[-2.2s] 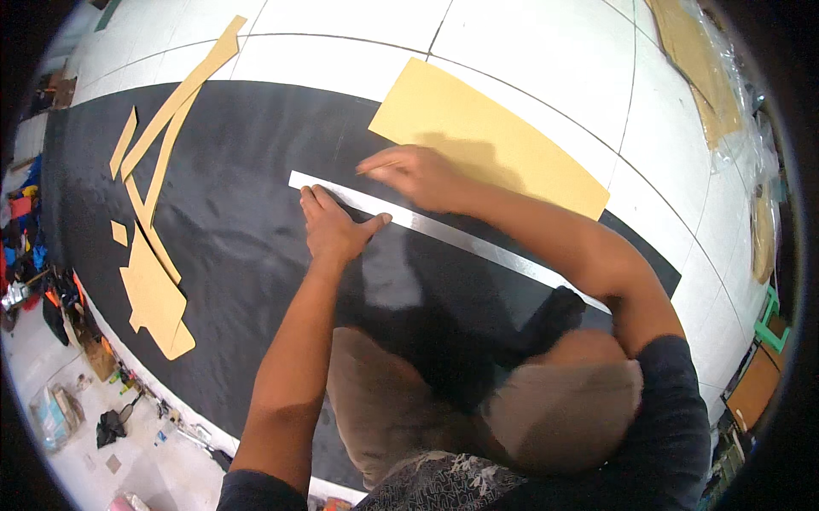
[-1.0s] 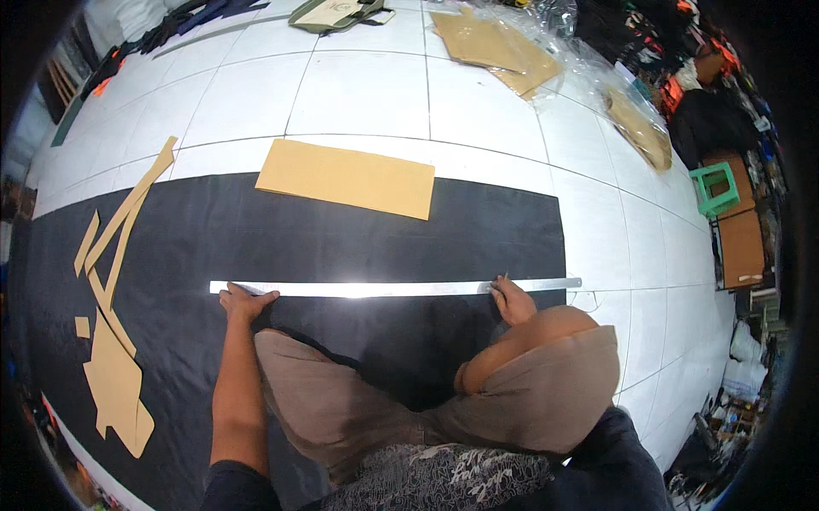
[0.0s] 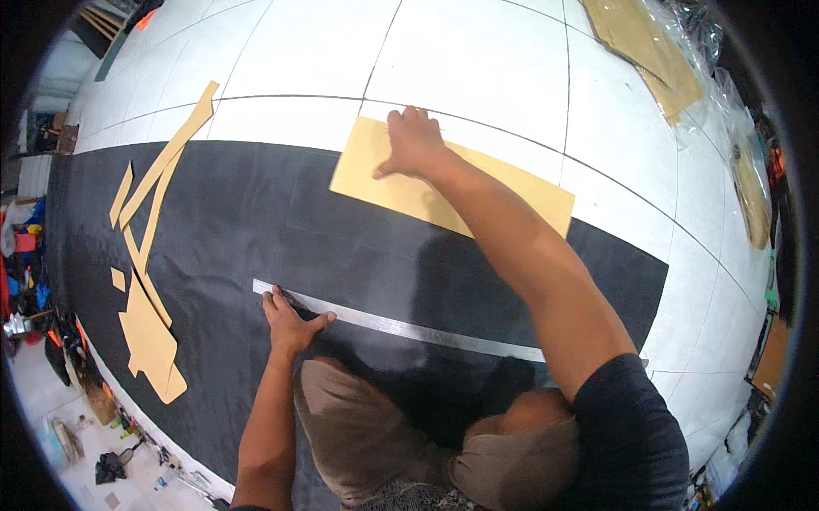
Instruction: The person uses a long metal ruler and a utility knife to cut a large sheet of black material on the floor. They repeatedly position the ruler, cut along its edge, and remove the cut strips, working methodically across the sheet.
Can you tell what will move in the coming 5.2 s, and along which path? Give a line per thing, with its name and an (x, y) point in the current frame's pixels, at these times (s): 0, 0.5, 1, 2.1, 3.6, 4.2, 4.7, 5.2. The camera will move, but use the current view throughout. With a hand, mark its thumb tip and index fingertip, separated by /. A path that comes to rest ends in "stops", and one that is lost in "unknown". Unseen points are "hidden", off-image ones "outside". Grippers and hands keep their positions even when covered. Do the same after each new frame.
long metal ruler: (429, 336) (439, 326) (471, 327) (464, 324) (452, 334) (454, 337) (430, 337) (411, 331)
rectangular yellow cardboard template: (450, 181) (487, 212) (641, 254) (639, 331) (636, 339) (627, 312) (451, 249) (418, 272)
thin yellow marking pencil: (527, 219) (470, 145) hidden (633, 308) hidden (619, 291) hidden hidden
left hand: (333, 315)/(271, 287) (326, 308)/(265, 281) (315, 300)/(263, 273) (305, 298)/(255, 270) (306, 304)/(256, 275) (327, 313)/(271, 281) (354, 318)/(288, 286) unknown
right hand: (380, 175)/(397, 125) (461, 168)/(470, 131) (626, 232)/(617, 215) (623, 310)/(629, 298) (620, 319)/(625, 304) (612, 296)/(616, 284) (382, 207)/(376, 182) (352, 233)/(346, 207)

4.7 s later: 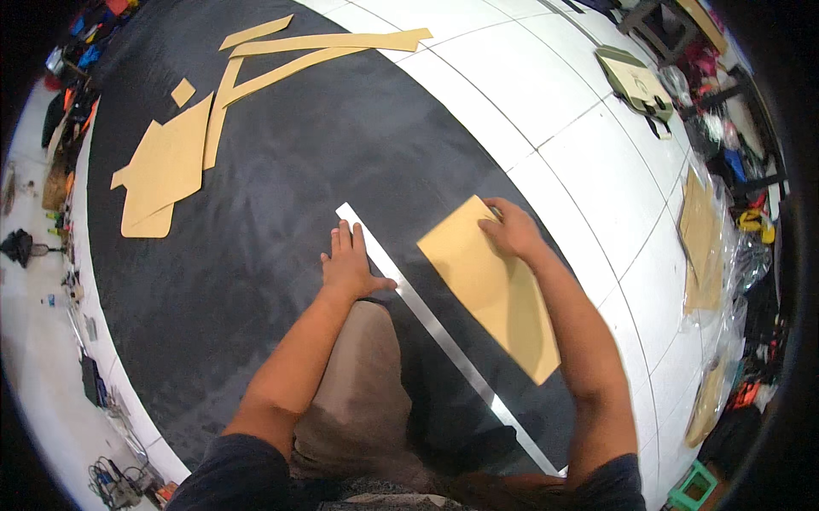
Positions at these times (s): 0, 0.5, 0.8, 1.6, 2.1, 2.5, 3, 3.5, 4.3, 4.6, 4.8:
long metal ruler: (445, 342) (435, 328) (428, 320) (414, 310) (410, 310) (423, 317) (439, 340) (444, 362) stops
rectangular yellow cardboard template: (496, 287) (458, 289) (453, 289) (453, 288) (453, 290) (455, 291) (509, 323) (583, 431) (575, 443) stops
thin yellow marking pencil: hidden hidden hidden hidden hidden hidden hidden (596, 404) (583, 413) (583, 413) (580, 421)
right hand: (483, 223)/(487, 203) (444, 224)/(450, 203) (439, 228)/(450, 205) (434, 229)/(443, 205) (432, 230)/(444, 207) (438, 232)/(449, 207) (499, 267)/(508, 244) (588, 405)/(595, 401) (574, 414)/(585, 409) stops

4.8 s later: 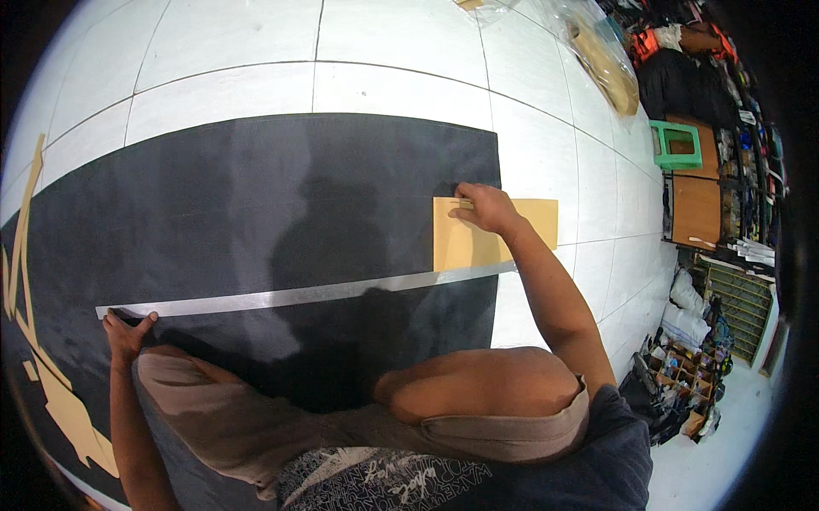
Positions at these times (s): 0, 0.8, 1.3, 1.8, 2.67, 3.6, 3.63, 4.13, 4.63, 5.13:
long metal ruler: (310, 294) (317, 293) (317, 293) (321, 292) (313, 294) (256, 294) (256, 295) (216, 302) (200, 304) (230, 299)
rectangular yellow cardboard template: (496, 231) (503, 195) (489, 184) stops
thin yellow marking pencil: (471, 213) (496, 244) (509, 261) (511, 267) (486, 275) hidden hidden hidden hidden hidden
left hand: (153, 317)/(106, 309) (152, 316)/(107, 308) (147, 319)/(104, 308) (151, 315)/(106, 306) (155, 315)/(108, 310) (168, 312)/(115, 306) stops
right hand: (454, 213)/(460, 195) (526, 191)/(523, 196) (518, 257)/(500, 261) (506, 263)/(502, 263) (472, 270)/(471, 267) (411, 279)/(394, 277) (398, 280)/(381, 279) (155, 299)/(150, 300) (123, 299)/(123, 299) (205, 291)/(203, 293)

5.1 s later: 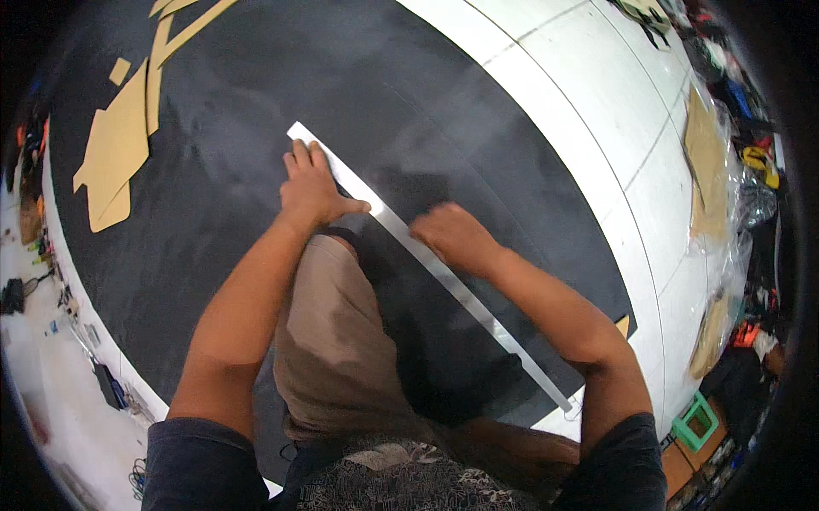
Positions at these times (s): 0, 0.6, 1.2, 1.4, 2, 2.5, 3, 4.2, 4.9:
long metal ruler: (433, 264) (435, 272) (440, 282) (468, 303) (424, 317) (392, 317) (412, 330) (428, 327) (398, 320)
rectangular yellow cardboard template: (622, 327) (622, 327) (622, 327) (622, 327) (622, 327) (622, 327) (622, 327) (622, 327) (608, 374)
thin yellow marking pencil: hidden hidden hidden hidden (514, 400) (509, 409) (508, 416) (497, 407) hidden
left hand: (363, 212)/(310, 145) (358, 202)/(305, 136) (349, 198)/(298, 135) (346, 194)/(296, 132) (291, 208)/(268, 169) (292, 237)/(260, 201) (288, 233)/(261, 196) (308, 227)/(272, 180) (284, 223)/(248, 178)
right hand: (423, 239)/(416, 236) (428, 249)/(416, 243) (549, 392)/(546, 380) (557, 397)/(557, 386) (499, 401)/(508, 394) (495, 411)/(509, 399) (492, 426)/(510, 405) (488, 405)/(494, 400) (601, 324)/(627, 317)

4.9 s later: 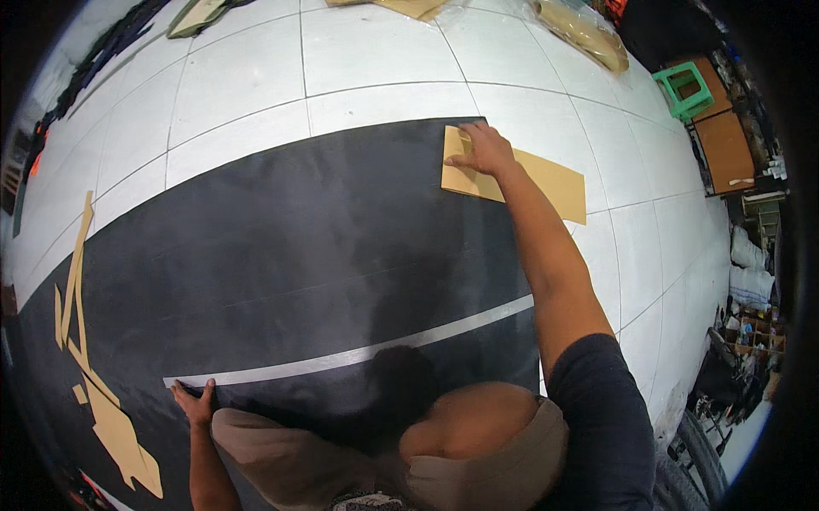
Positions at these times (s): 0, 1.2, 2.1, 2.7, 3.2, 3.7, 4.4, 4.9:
long metal ruler: (358, 355) (366, 341) (363, 344) (361, 346) (325, 361) (277, 364) (261, 371) (260, 373)
rectangular yellow cardboard template: (514, 175) (536, 260) (539, 263) (536, 262) (521, 257) (266, 290) (245, 333) (242, 336)
thin yellow marking pencil: hidden hidden hidden hidden hidden (201, 266) (185, 302) (186, 308)
right hand: (451, 162)/(466, 126) (485, 269)/(484, 236) (484, 273)/(485, 239) (483, 271)/(483, 237) (485, 255)/(481, 237) (204, 281)/(206, 265) (189, 320)/(186, 300) (189, 323)/(187, 305)

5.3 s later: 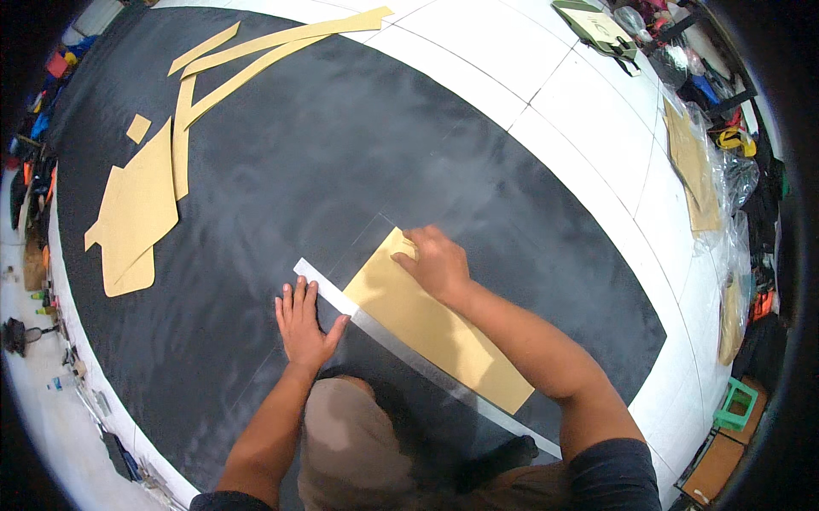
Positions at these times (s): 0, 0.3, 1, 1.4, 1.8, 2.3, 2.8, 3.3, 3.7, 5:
long metal ruler: (412, 359) (413, 358) (422, 364) (443, 382) (443, 385) (438, 376) (437, 377) (438, 377) hidden (432, 383)
rectangular yellow cardboard template: (436, 318) (438, 318) (439, 322) (555, 379) (599, 441) stops
left hand: (344, 317)/(312, 283) (359, 330)/(310, 284) (369, 331)/(315, 281) (355, 325)/(303, 276) (320, 297)/(278, 250) (306, 274)/(265, 227) stops
right hand: (400, 256)/(409, 235) (401, 257)/(408, 237) (400, 256)/(410, 235) (534, 341)/(545, 323) (597, 418)/(605, 409) (585, 412)/(596, 401) stops

